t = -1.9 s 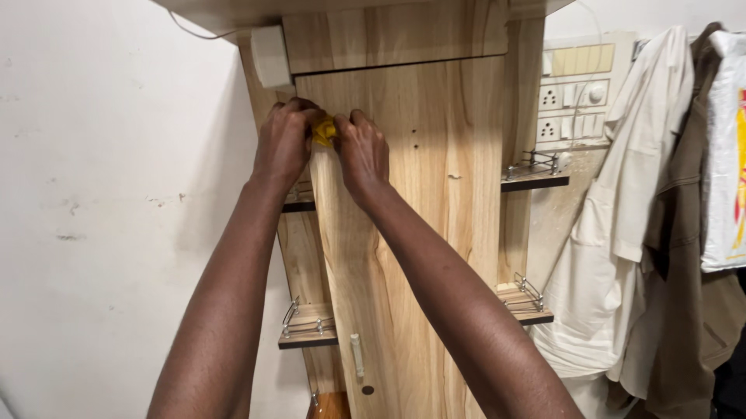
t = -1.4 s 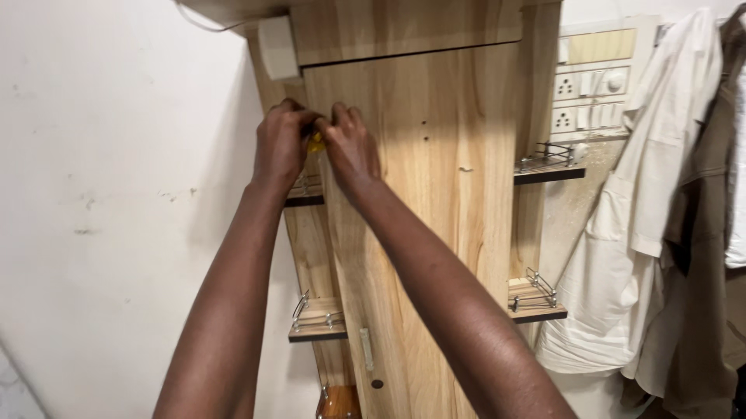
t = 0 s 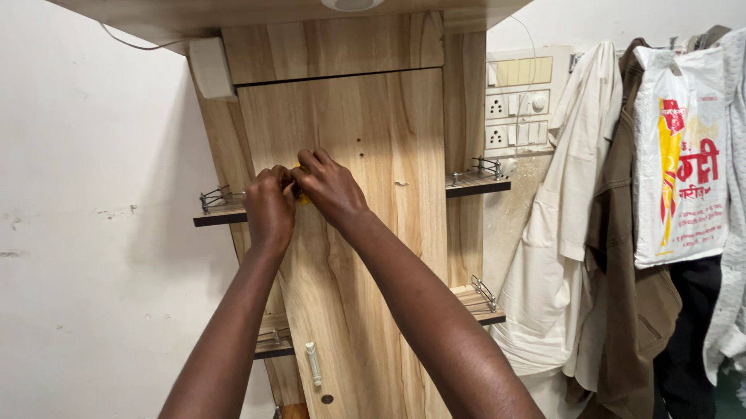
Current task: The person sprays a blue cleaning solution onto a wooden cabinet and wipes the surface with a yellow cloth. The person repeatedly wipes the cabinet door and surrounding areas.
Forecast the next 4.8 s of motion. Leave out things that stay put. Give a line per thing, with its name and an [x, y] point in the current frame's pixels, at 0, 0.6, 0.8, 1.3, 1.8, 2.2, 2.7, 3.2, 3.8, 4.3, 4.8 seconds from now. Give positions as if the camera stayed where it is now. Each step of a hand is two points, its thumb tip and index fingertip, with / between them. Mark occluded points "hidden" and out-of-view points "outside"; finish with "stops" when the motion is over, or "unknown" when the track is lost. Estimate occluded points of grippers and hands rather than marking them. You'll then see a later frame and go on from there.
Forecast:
small yellow cloth: [300, 186] [345, 178] [365, 169] [417, 158] [443, 166] [438, 170] [409, 177] [365, 185] [289, 188] [271, 186] [281, 207]
left hand: [291, 186]/[288, 179] [336, 173]/[332, 164] [356, 169]/[353, 159] [411, 158]/[412, 141] [435, 166]/[445, 157] [418, 176]/[429, 161] [353, 175]/[358, 163] [314, 177]/[317, 165] [259, 196]/[263, 183] [261, 205]/[264, 185] [276, 223]/[271, 209]
right hand: [312, 186]/[299, 175] [353, 176]/[346, 166] [376, 169]/[367, 157] [433, 153]/[426, 143] [449, 168]/[452, 161] [450, 179]/[452, 171] [420, 192]/[427, 187] [376, 201]/[384, 195] [305, 200]/[307, 191] [289, 207]/[273, 191] [308, 227]/[286, 206]

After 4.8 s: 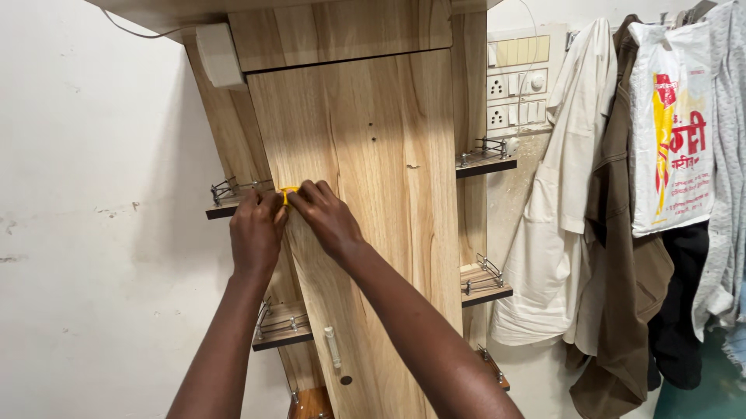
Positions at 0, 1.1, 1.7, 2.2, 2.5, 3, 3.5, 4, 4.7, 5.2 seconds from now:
small yellow cloth: [288, 193] [349, 199] [431, 181] [455, 188] [465, 188] [452, 194] [436, 207] [423, 209] [373, 218] [304, 225]
left hand: [285, 210]/[279, 195] [346, 215]/[337, 206] [419, 197]/[417, 190] [430, 202]/[439, 188] [440, 219]/[452, 190] [434, 208]/[446, 198] [410, 219]/[430, 208] [342, 221]/[350, 207] [298, 234]/[304, 222] [277, 245]/[286, 229]
right hand: [315, 212]/[292, 192] [430, 226]/[456, 198] [433, 224]/[454, 204] [443, 229]/[479, 189] [449, 225]/[467, 180] [458, 205]/[455, 195] [443, 216]/[443, 216] [430, 221]/[435, 219] [376, 231]/[384, 230] [311, 240]/[318, 238]

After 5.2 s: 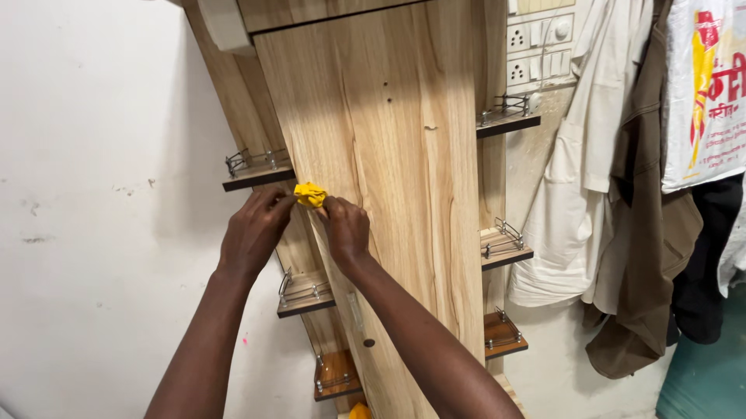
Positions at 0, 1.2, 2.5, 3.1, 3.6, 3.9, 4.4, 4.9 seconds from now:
small yellow cloth: [309, 194] [315, 218] [370, 209] [446, 186] [462, 173] [474, 187] [470, 200] [467, 203]
left hand: [283, 216]/[291, 199] [307, 229]/[304, 219] [371, 216]/[366, 221] [445, 197]/[436, 200] [459, 193]/[458, 182] [463, 204]/[475, 191] [456, 213]/[463, 206] [450, 217]/[461, 210]
right hand: [318, 210]/[324, 207] [447, 183]/[462, 154] [449, 178]/[474, 158] [464, 170]/[468, 172] [472, 188]/[461, 174] [482, 201]/[474, 191] [470, 216]/[476, 207] [467, 224]/[471, 214]

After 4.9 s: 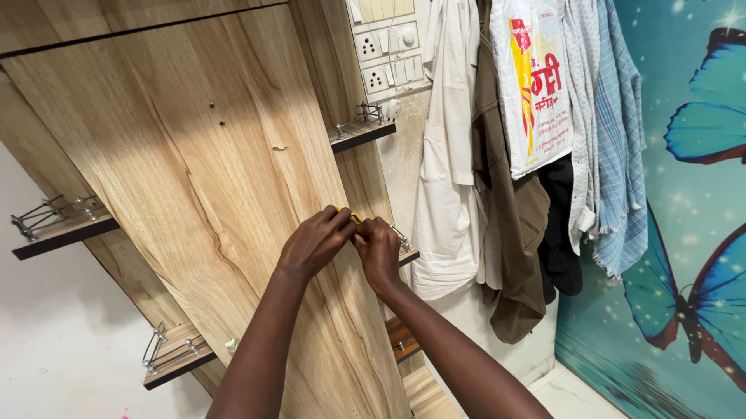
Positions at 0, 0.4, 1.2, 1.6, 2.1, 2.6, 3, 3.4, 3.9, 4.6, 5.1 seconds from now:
small yellow cloth: [352, 216] [344, 223] [305, 246] [265, 260] [215, 280] [191, 293] [186, 305] [201, 310] [226, 296] [283, 269] [324, 253]
left hand: [338, 234]/[348, 225] [332, 241]/[339, 235] [294, 270]/[301, 262] [254, 285]/[268, 271] [191, 309]/[208, 289] [174, 325]/[189, 300] [189, 329]/[189, 310] [212, 328]/[200, 321] [240, 318]/[228, 313] [294, 291]/[286, 287] [330, 276]/[325, 265]
right hand: [357, 238]/[358, 227] [352, 244]/[353, 234] [315, 273]/[317, 259] [276, 284]/[275, 272] [224, 296]/[219, 282] [219, 300]/[203, 293] [214, 304]/[199, 298] [222, 311]/[207, 306] [250, 302]/[234, 300] [303, 278]/[289, 275] [341, 262]/[329, 257]

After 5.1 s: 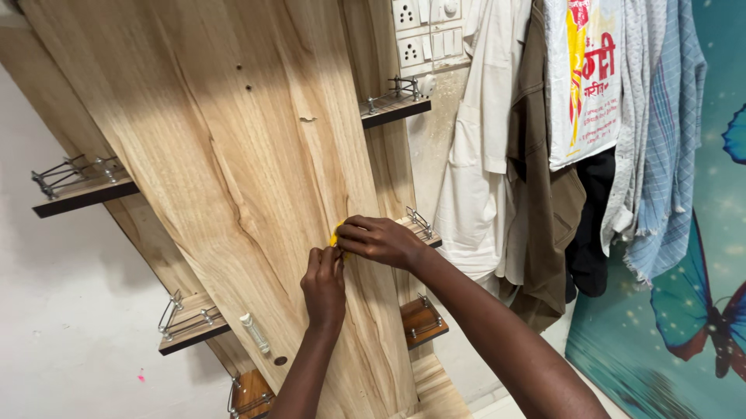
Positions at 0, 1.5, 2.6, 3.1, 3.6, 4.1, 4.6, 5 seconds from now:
small yellow cloth: [336, 236] [373, 250] [344, 276] [307, 296] [271, 307] [249, 308] [228, 306] [236, 308]
left hand: [340, 261]/[335, 249] [359, 269]/[369, 256] [328, 291]/[336, 284] [286, 313]/[299, 303] [245, 328]/[260, 315] [224, 330]/[240, 309] [211, 334]/[221, 313] [212, 329]/[228, 313]
right hand: [353, 247]/[340, 241] [388, 263]/[381, 251] [350, 296]/[354, 289] [316, 314]/[317, 306] [280, 322]/[280, 313] [264, 318]/[259, 310] [253, 310]/[239, 306] [253, 320]/[246, 312]

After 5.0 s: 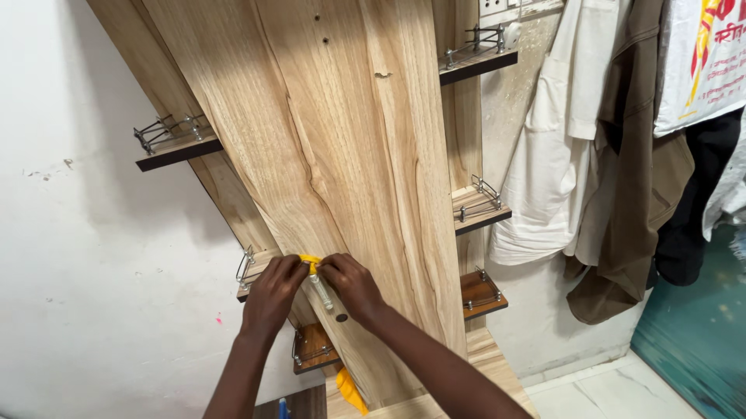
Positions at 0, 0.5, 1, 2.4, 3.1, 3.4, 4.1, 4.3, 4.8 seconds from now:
small yellow cloth: [311, 263] [331, 267] [337, 272] [393, 262] hidden hidden hidden hidden hidden
left hand: [290, 281]/[304, 268] [323, 276]/[328, 271] [321, 284]/[331, 276] [376, 265]/[387, 258] [397, 258]/[406, 249] [413, 251]/[422, 243] [450, 240]/[449, 234] [456, 237]/[453, 234] [460, 236]/[460, 231]
right hand: [326, 276]/[320, 268] [338, 287]/[337, 272] [339, 296]/[341, 279] [387, 277]/[394, 261] [404, 268]/[411, 253] [419, 260]/[429, 246] [448, 248]/[460, 226] [453, 248]/[460, 239] [460, 249]/[462, 239]

